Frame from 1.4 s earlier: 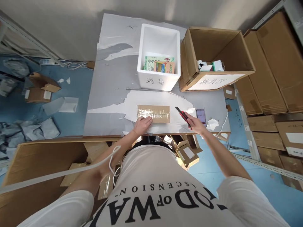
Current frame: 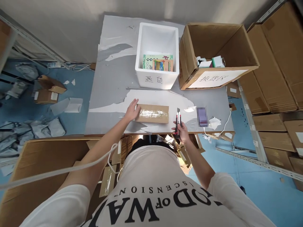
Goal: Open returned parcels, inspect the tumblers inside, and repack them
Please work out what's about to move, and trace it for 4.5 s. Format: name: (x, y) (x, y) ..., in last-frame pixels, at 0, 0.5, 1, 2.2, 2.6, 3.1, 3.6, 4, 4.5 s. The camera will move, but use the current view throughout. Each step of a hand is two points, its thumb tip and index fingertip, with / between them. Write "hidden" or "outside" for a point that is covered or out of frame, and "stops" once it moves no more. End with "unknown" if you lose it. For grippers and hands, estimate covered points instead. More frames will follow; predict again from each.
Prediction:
red and black utility knife: (178, 122) (171, 107) (161, 99) (166, 103) (164, 97) (166, 109) (166, 106) (167, 108) (170, 115)
left hand: (142, 107)/(139, 100) (140, 118)/(140, 116) (144, 127)/(143, 125) (139, 110)/(138, 107) (139, 116)/(137, 116) (142, 116)/(147, 107) (151, 120)/(148, 108) stops
right hand: (178, 124)/(178, 122) (173, 103)/(171, 104) (165, 97)/(164, 98) (174, 111)/(174, 111) (171, 104)/(172, 104) (172, 121)/(175, 114) (174, 122)/(175, 114) (177, 126)/(175, 118) (179, 132)/(176, 124)

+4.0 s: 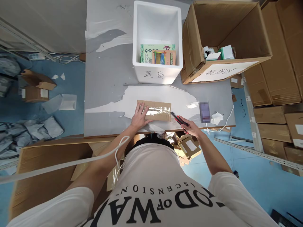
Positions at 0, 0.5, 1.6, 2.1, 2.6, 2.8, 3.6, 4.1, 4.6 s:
red and black utility knife: (179, 120) (181, 128) (179, 128) stops
left hand: (153, 121)/(148, 107) (153, 121)/(149, 107) (151, 120)/(155, 117) (149, 121)/(152, 112) (140, 117)/(141, 102) (136, 118)/(143, 108) (150, 120)/(138, 101) (151, 111)/(148, 109) (152, 115)/(149, 109)
right hand: (181, 125)/(178, 116) (183, 131)/(179, 123) (162, 108)/(160, 101) (161, 100)/(158, 97) (160, 122)/(156, 118) (162, 117)/(159, 118) (167, 114)/(170, 103) (157, 106)/(160, 104) unknown

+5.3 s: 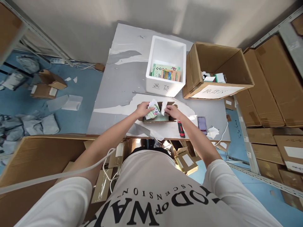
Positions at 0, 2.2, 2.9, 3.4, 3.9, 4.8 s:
small brown cardboard parcel: (160, 113) (158, 116) (157, 115) (157, 115) (157, 112) (156, 99)
green and white sticker sheet: (152, 110) (110, 118) stops
blue patterned sticker sheet: (164, 108) hidden (154, 101) (137, 108) (121, 115) (121, 115)
green and white tumbler box: (161, 117) (161, 117) (161, 117) (152, 114) (151, 114) (166, 121)
left hand: (155, 109)/(153, 109) (147, 124)/(152, 122) (152, 105)/(148, 101) unknown
right hand: (164, 110)/(165, 113) (157, 114)/(154, 113) (166, 105)/(166, 106) (160, 116)/(152, 111) (153, 119)/(144, 113) (167, 128)/(168, 121)

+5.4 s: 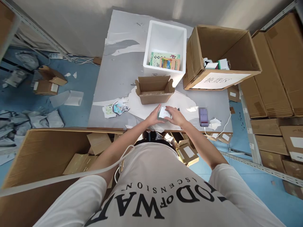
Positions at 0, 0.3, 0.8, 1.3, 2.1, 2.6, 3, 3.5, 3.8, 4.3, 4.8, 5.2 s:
green and white tumbler box: (164, 113) (164, 113) (163, 113) (166, 110) (167, 112) (165, 111) (162, 110) (154, 108) stops
cream white tumbler: hidden hidden hidden hidden (168, 112) (165, 112) (167, 109) (169, 107) (167, 105) (162, 102) (171, 111) (173, 103)
left hand: (166, 122)/(162, 105) (167, 121)/(165, 107) (167, 120)/(164, 108) (167, 118)/(162, 102) (164, 120)/(167, 111) (166, 122)/(164, 105) (164, 119)/(161, 103) (158, 115)/(145, 98) (156, 115)/(136, 98) (162, 119)/(160, 109) (157, 118)/(170, 122) (168, 125)/(161, 117)
right hand: (164, 118)/(164, 111) (166, 117)/(163, 109) (165, 116)/(163, 108) (171, 114)/(165, 112) (171, 116)/(171, 116) (164, 117)/(169, 110) (165, 115)/(169, 106) (183, 114)/(185, 105) (175, 120)/(181, 113) (166, 123)/(171, 113) (188, 98)/(181, 87) (188, 87)/(181, 82)

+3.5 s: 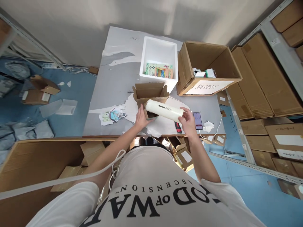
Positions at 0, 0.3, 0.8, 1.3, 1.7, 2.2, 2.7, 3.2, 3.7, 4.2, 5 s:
cream white tumbler: (165, 111) (163, 110) (159, 107) (167, 115) (169, 108) (168, 108) (168, 108) (169, 109) (172, 103) (163, 109) (153, 114)
left hand: (155, 120)/(142, 104) (153, 120)/(134, 104) (159, 122)/(157, 113) (154, 121)/(167, 126) (166, 128)/(158, 121) (157, 123)/(168, 123) (167, 128)/(157, 120) (156, 122)/(168, 124) (156, 127)/(155, 122) (154, 121)/(147, 106) (153, 122)/(149, 107)
right hand: (178, 117)/(180, 108) (172, 123)/(177, 117) (163, 126)/(168, 117) (181, 102)/(175, 93) (181, 93)/(175, 88) (177, 94)/(170, 87) (178, 95)/(171, 88) (184, 95)/(175, 89) (181, 100)/(186, 91) (171, 111)/(177, 107) (154, 119)/(151, 111)

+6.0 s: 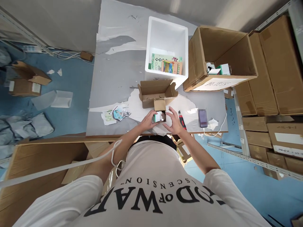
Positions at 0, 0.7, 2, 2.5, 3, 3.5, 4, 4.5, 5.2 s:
small brown cardboard parcel: (157, 92) (157, 92) (157, 92) (157, 92) (157, 92) (157, 94) (163, 113) (163, 113) (166, 108)
green and white tumbler box: (160, 115) (161, 116) (245, 72) (238, 71) (234, 70) stops
left hand: (160, 124)/(158, 115) (159, 124)/(158, 113) (148, 132)/(143, 119) (144, 135)/(140, 125) (129, 120)/(123, 116) (147, 107)/(144, 105) (150, 116)/(148, 119) (151, 127)/(149, 121) (154, 105)/(149, 108)
right hand: (163, 124)/(164, 114) (162, 123)/(160, 112) (252, 79)/(273, 68) unknown

